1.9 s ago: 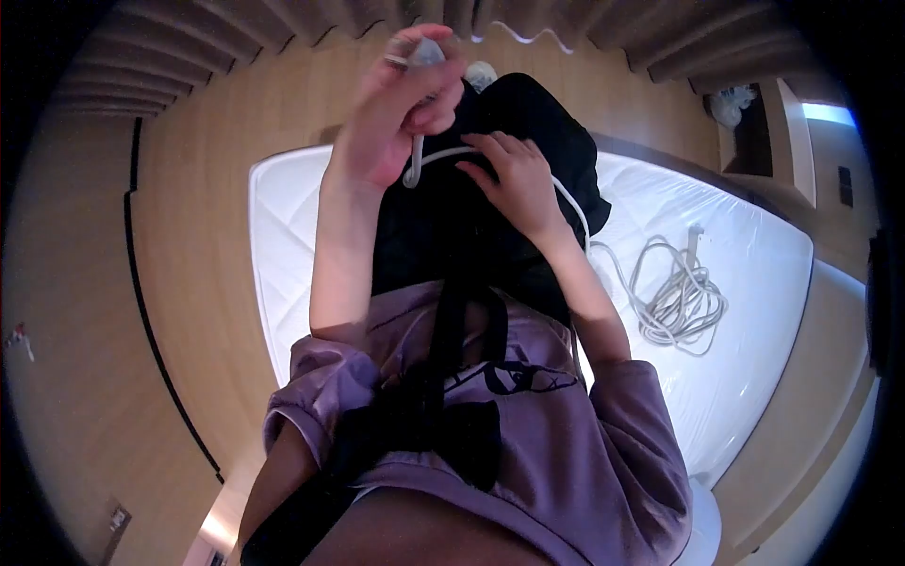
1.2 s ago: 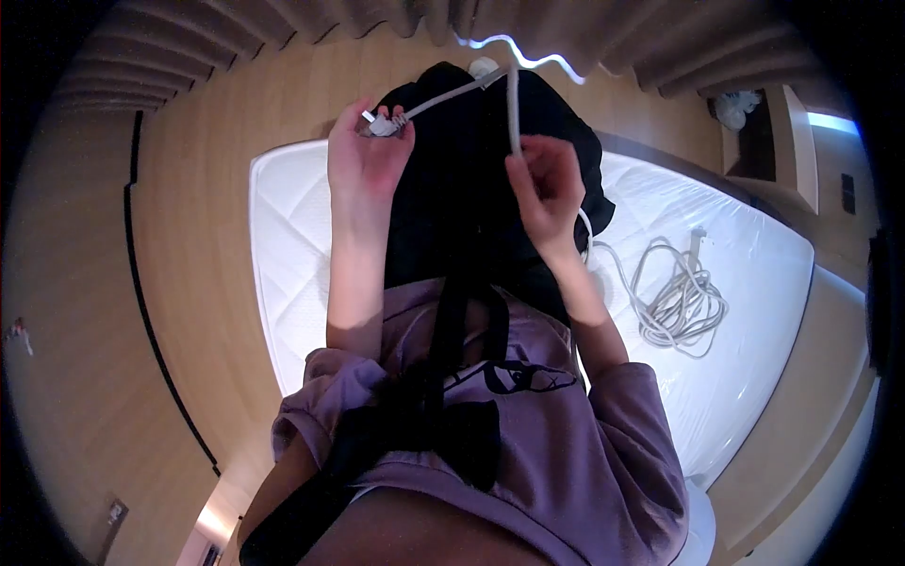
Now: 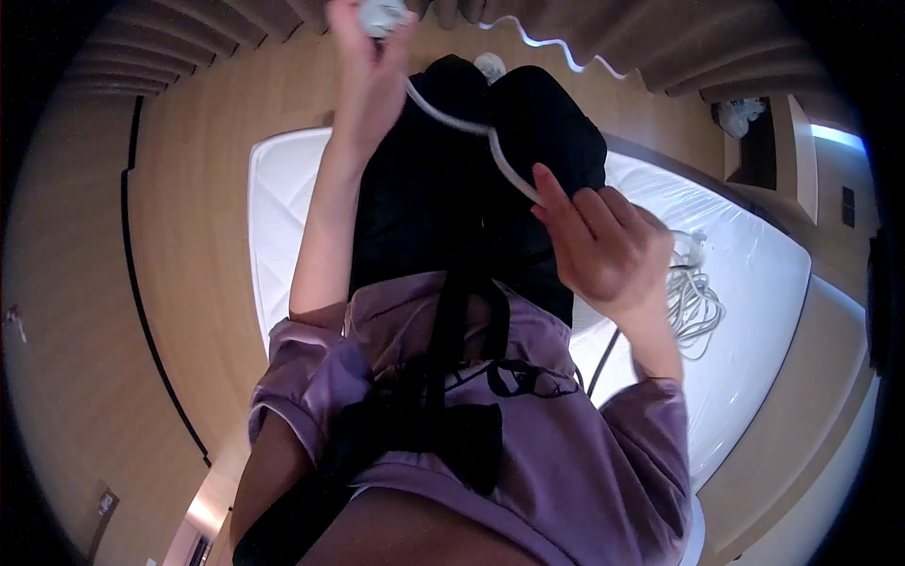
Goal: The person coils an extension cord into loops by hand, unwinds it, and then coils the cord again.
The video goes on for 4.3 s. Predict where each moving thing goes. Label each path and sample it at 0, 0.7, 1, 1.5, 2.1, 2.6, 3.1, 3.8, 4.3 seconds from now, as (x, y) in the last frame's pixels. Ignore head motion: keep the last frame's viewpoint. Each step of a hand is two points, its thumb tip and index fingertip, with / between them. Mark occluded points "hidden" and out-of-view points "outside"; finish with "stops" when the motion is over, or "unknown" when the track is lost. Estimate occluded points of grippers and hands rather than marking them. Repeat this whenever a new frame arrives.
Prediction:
white extension cord: (492, 136) (455, 165) (450, 156) (474, 128) (475, 133) (487, 142) (480, 130) (492, 100) (515, 159)
left hand: (402, 17)/outside (510, 118)/(518, 103) (500, 112)/(514, 99) (512, 134)/(515, 115) (501, 179)/(531, 156) (516, 193)/(500, 161) (503, 183)/(483, 152) (482, 178)/(469, 120) (512, 235)/(530, 233)
right hand: (559, 201)/(548, 161) (490, 71)/(493, 54) (483, 97)/(480, 72) (508, 87)/(502, 60) (521, 84)/(513, 71) (530, 104)/(520, 86) (503, 84)/(484, 41) (555, 31)/(541, 3) (529, 93)/(499, 61)

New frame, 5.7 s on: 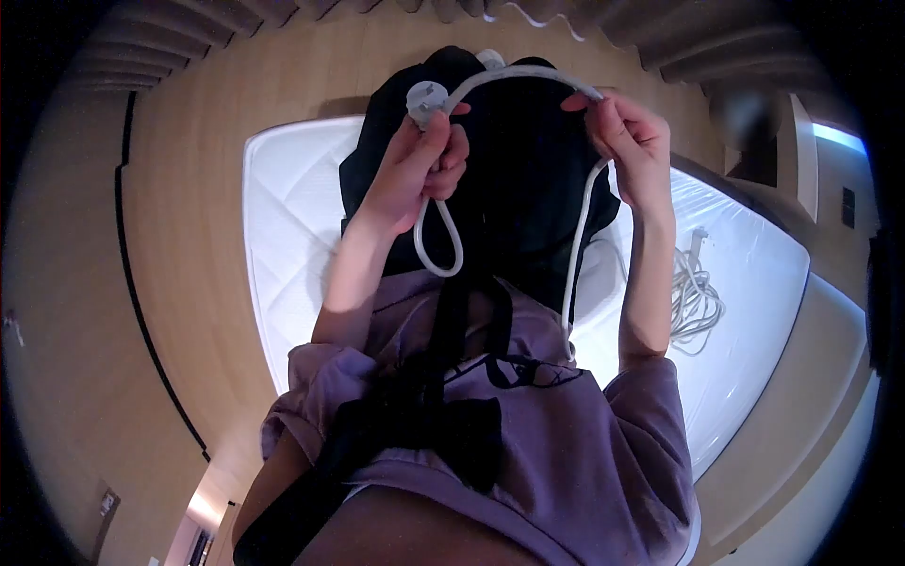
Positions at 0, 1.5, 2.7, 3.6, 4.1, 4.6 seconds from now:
white extension cord: (436, 177) (419, 179) (409, 190) (431, 188) (431, 174) (431, 194)
left hand: (434, 111)/(474, 114) (404, 106)/(457, 91) (415, 89)/(425, 96) (442, 103)/(466, 133) (486, 160)/(487, 144) (497, 169)/(500, 160)
right hand: (595, 106)/(566, 102) (450, 134)/(447, 166) (508, 202)/(505, 179) (471, 152)/(467, 145) (490, 146)/(501, 119) (502, 128)/(492, 116)

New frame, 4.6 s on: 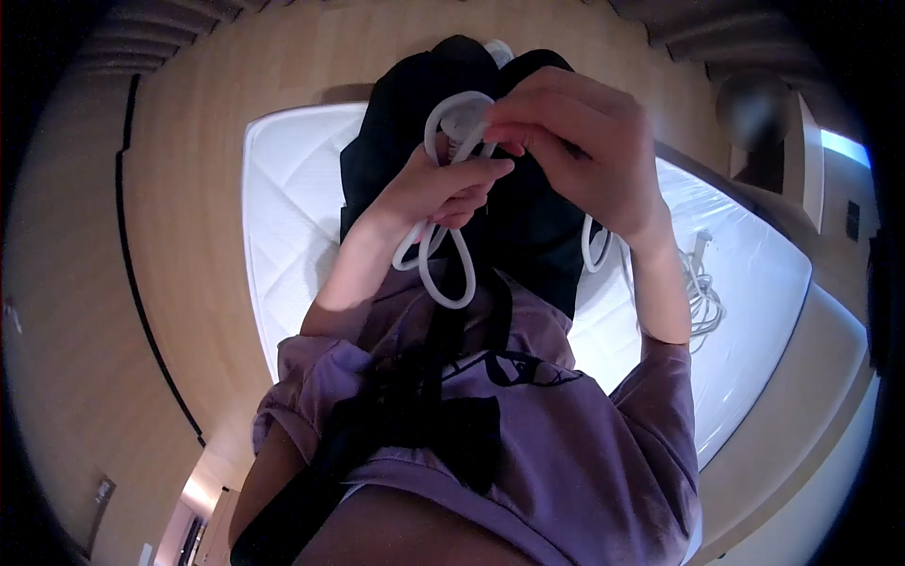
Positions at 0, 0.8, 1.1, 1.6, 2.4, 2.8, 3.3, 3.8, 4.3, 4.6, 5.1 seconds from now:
white extension cord: (438, 191) (418, 187) (412, 148) (423, 157) (438, 173) (388, 144) (404, 156) (454, 177) (456, 193) (466, 221) (428, 192)
left hand: (507, 167)/(511, 158) (444, 111)/(467, 133) (421, 92)/(441, 103) (416, 97)/(450, 93) (441, 115)/(472, 102) (371, 77)/(389, 64) (412, 79)/(417, 83) (455, 106)/(508, 136) (508, 200)/(527, 177) (510, 211)/(525, 198) (458, 159)/(474, 181)
right hand: (516, 126)/(507, 114) (504, 113)/(488, 136) (517, 143)/(486, 158) (493, 145)/(491, 173) (460, 189)/(465, 207) (506, 208)/(508, 220) (538, 213)/(528, 189) (486, 137)/(496, 106) (496, 150)/(513, 125) (505, 167)/(515, 146) (530, 118)/(501, 131)

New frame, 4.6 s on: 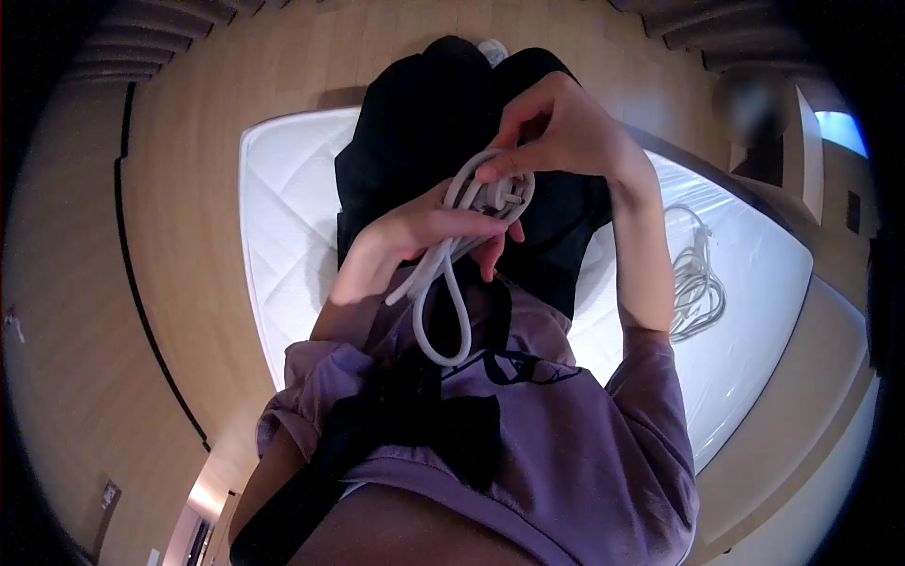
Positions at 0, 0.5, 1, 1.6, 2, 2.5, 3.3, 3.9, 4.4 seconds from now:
white extension cord: (455, 238) (415, 211) (417, 181) (418, 185) (415, 189) (319, 151) (439, 191) (432, 220) (411, 182)
left hand: (501, 226)/(517, 210) (443, 177)/(462, 197) (406, 112)/(437, 128) (389, 121)/(430, 112) (418, 130)/(451, 106) (290, 77)/(284, 69) (470, 122)/(497, 137) (461, 192)/(509, 180) (414, 135)/(449, 116)
right hand: (494, 180)/(505, 157) (520, 127)/(490, 140) (477, 185)/(464, 182) (451, 218)/(466, 210) (443, 225)/(450, 219) (517, 256)/(516, 239) (517, 104)/(503, 91) (483, 112)/(466, 105) (483, 150)/(475, 147)

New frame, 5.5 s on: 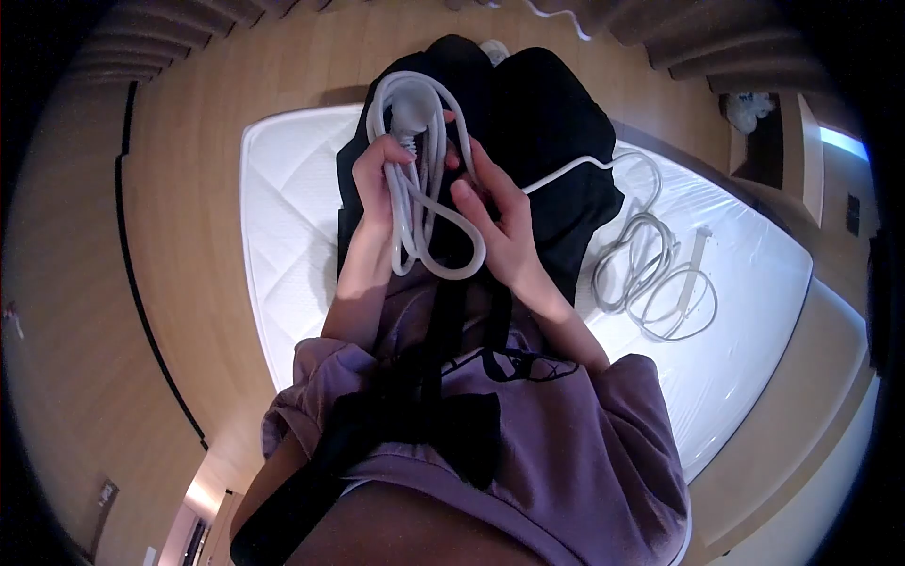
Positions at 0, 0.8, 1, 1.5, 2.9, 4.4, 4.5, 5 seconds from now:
white extension cord: (419, 177) (419, 176) (420, 174) (331, 136) (463, 205) (430, 174) (432, 175) (396, 176)
left hand: (400, 148)/(449, 113) (420, 146)/(442, 103) (429, 142)/(443, 101) (317, 103)/(317, 61) (507, 214)/(515, 168) (407, 140)/(452, 94) (401, 144)/(441, 107) (374, 143)/(418, 86)
right hand: (454, 188)/(462, 145) (444, 184)/(450, 161) (477, 170)/(457, 190) (485, 205)/(497, 184) (510, 160)/(528, 119) (521, 252)/(518, 235) (512, 259)/(508, 245) (499, 241)/(505, 235)

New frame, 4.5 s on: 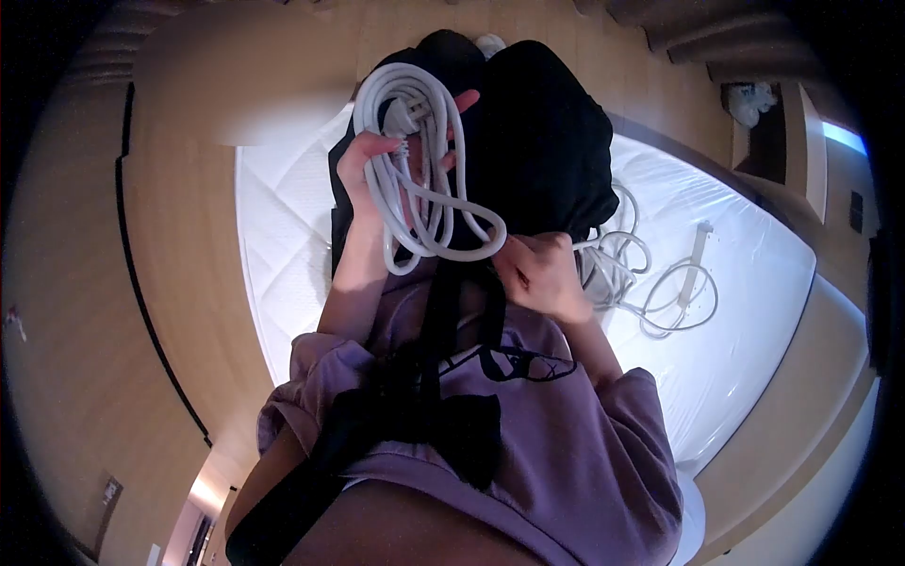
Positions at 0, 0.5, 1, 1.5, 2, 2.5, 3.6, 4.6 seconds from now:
white extension cord: (416, 170) (378, 172) (307, 149) (416, 178) (443, 190) (459, 222) (410, 188) (412, 180)
left hand: (384, 140)/(425, 101) (351, 141)/(397, 82) (275, 113)/(275, 71) (445, 140)/(428, 102) (488, 171)/(461, 113) (494, 256)/(514, 184) (390, 165)/(426, 118) (404, 161)/(431, 103)
right hand: (500, 253)/(496, 240) (487, 235)/(494, 230) (478, 257)/(474, 227) (480, 232)/(490, 203) (484, 208)/(498, 169) (496, 202)/(500, 163) (464, 169)/(473, 154) (435, 222)/(456, 163)

